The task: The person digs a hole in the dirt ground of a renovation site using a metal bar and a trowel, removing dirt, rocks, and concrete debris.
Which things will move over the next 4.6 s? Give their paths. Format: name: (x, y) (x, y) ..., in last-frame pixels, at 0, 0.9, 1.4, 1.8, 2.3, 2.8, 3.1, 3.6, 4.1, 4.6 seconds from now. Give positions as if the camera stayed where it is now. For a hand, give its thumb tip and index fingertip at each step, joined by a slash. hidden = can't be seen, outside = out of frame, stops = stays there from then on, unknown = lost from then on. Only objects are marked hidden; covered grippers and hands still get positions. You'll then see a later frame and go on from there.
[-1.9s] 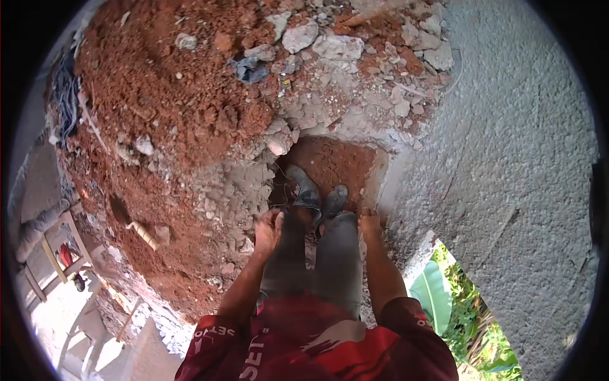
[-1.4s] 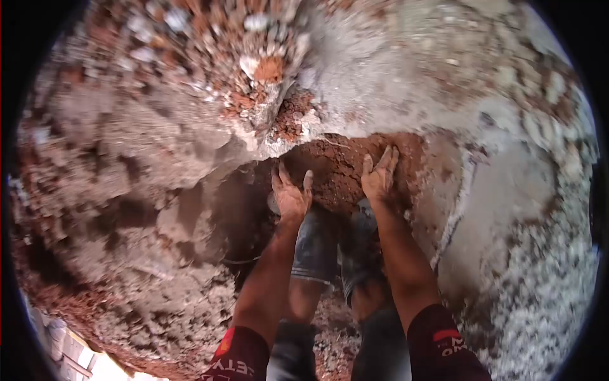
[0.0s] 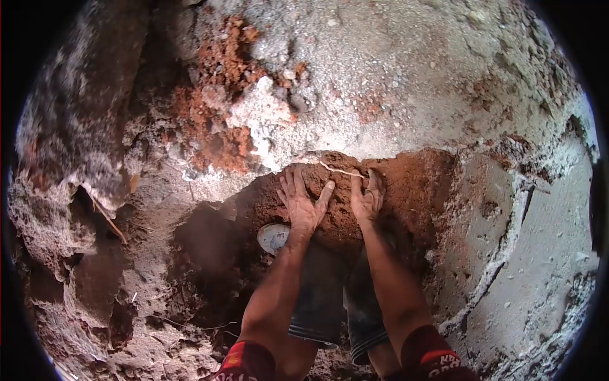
left hand: (329, 185)/(295, 168) (364, 235)/(344, 216) unknown
right hand: (354, 173)/(374, 168) (386, 216)/(363, 218) unknown

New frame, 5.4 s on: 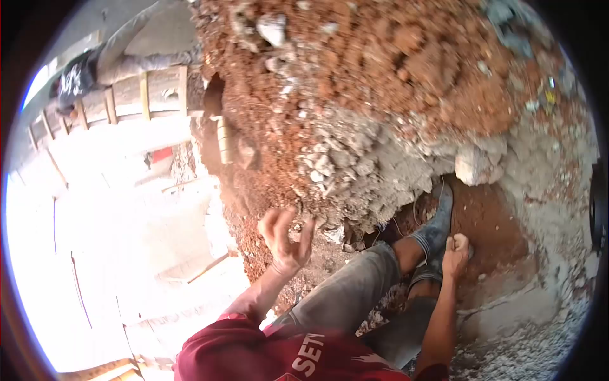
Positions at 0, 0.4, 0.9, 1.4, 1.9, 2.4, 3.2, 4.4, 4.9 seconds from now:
metal trowel with wooden handle: (218, 116) (199, 112) (476, 236) (488, 255) (480, 246) (481, 234) (487, 225) (464, 219) hidden
left hand: (309, 221)/(290, 207) (207, 135)/(213, 134) (391, 248)/(399, 222) (350, 131)/(329, 85) (347, 113)/(326, 67) (346, 126)/(327, 84) (351, 147)/(357, 115) (348, 135)/(330, 89) unknown
right hand: (450, 238)/(455, 234) (376, 225)/(380, 215) (434, 277)/(447, 269) (471, 253)/(467, 258) (462, 238)/(461, 244) (459, 229)/(459, 231) (475, 239)/(479, 241) (449, 236)/(453, 233) unknown

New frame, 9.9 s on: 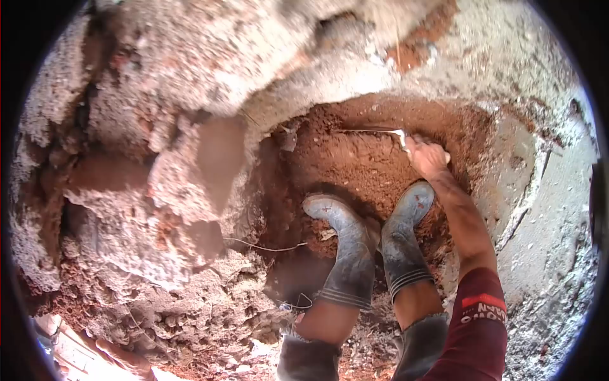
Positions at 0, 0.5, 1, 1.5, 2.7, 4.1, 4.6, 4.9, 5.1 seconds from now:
metal trowel with wooden handle: (392, 132) (366, 152) (364, 235) (491, 245) (377, 156) (307, 172) (358, 183) (304, 198) (313, 195)
left hand: (115, 359)/(76, 328) (92, 345)/(77, 319) (100, 344)/(64, 326) (95, 345)/(63, 325) (113, 340)/(75, 332) (118, 340)/(72, 328) (103, 334)/(69, 326) (112, 329)/(72, 326) (102, 333)/(68, 325)
right hand: (410, 150)/(409, 141) (374, 184)/(372, 177) (371, 286)/(377, 275) (458, 305)/(460, 303) (399, 175)/(399, 167) (318, 186)/(322, 198) (372, 198)/(373, 223) (314, 216)/(322, 226) (333, 211)/(346, 217)

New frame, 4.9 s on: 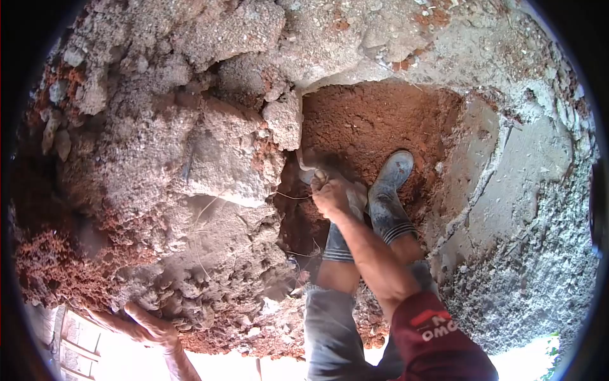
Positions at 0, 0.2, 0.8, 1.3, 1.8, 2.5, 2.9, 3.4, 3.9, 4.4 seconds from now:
metal trowel with wooden handle: (303, 164) (311, 161) (331, 163) (357, 168) (334, 160) (320, 170) (318, 170) (343, 158) (349, 155) (401, 126)
left hand: (139, 298)/(95, 305) (129, 305)/(91, 305) (126, 306)/(91, 306) (122, 303)/(89, 303) (126, 305)/(90, 304) (126, 304)/(92, 304) (134, 304)/(94, 305) (123, 306)/(88, 301) (126, 314)/(93, 311) (350, 175)/(342, 166)
right hand: (313, 178)/(318, 188) (329, 173)/(340, 179) (343, 177)/(357, 181) (372, 194)/(374, 181) (343, 175)/(345, 183) (336, 172)/(338, 189) (325, 174)/(322, 185) (348, 171)/(355, 183) (367, 179)/(369, 175) (392, 148)/(402, 145)

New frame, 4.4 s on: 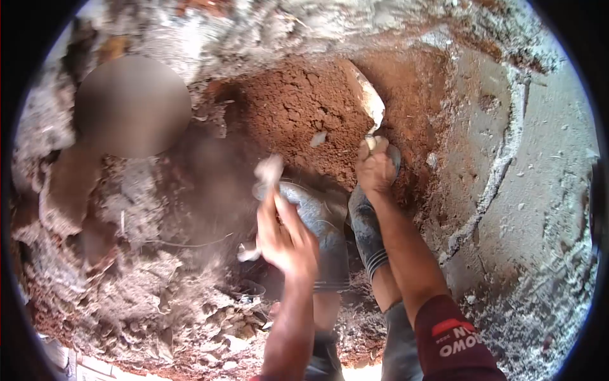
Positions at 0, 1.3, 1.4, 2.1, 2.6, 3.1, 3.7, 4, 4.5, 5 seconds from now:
metal trowel with wooden handle: (373, 112) (311, 136) (316, 143) hidden (364, 119) (353, 144) (315, 133) (299, 127) (291, 134) (323, 120)
left hand: (280, 200)/(272, 187) (318, 112)/(288, 87) (321, 118)/(298, 100) unknown
right hand: (364, 143)/(378, 137) (306, 165)/(313, 154) (311, 178)/(318, 167) unknown

